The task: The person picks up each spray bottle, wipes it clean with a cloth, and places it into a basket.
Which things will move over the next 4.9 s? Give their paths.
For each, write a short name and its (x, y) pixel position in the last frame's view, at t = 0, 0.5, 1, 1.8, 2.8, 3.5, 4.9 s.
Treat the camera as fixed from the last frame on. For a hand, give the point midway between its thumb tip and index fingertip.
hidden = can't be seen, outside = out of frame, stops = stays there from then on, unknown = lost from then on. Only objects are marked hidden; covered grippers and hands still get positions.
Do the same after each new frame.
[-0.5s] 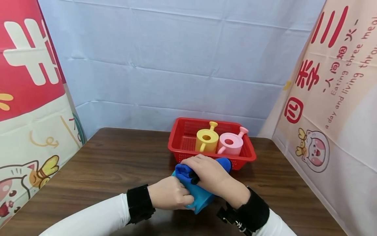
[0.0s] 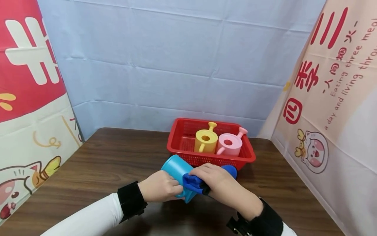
blue plastic watering can: (180, 175) (184, 178) (192, 187) (188, 180) (188, 182) (197, 177) (195, 174)
blue cleaning cloth: (197, 183) (195, 178) (189, 175) (195, 175) (204, 175) (214, 165) (218, 165)
left hand: (183, 198) (191, 200) (195, 201) (197, 199) (193, 205) (201, 198) (199, 198)
right hand: (198, 184) (194, 180) (187, 175) (195, 176) (203, 172) (209, 160) (212, 154)

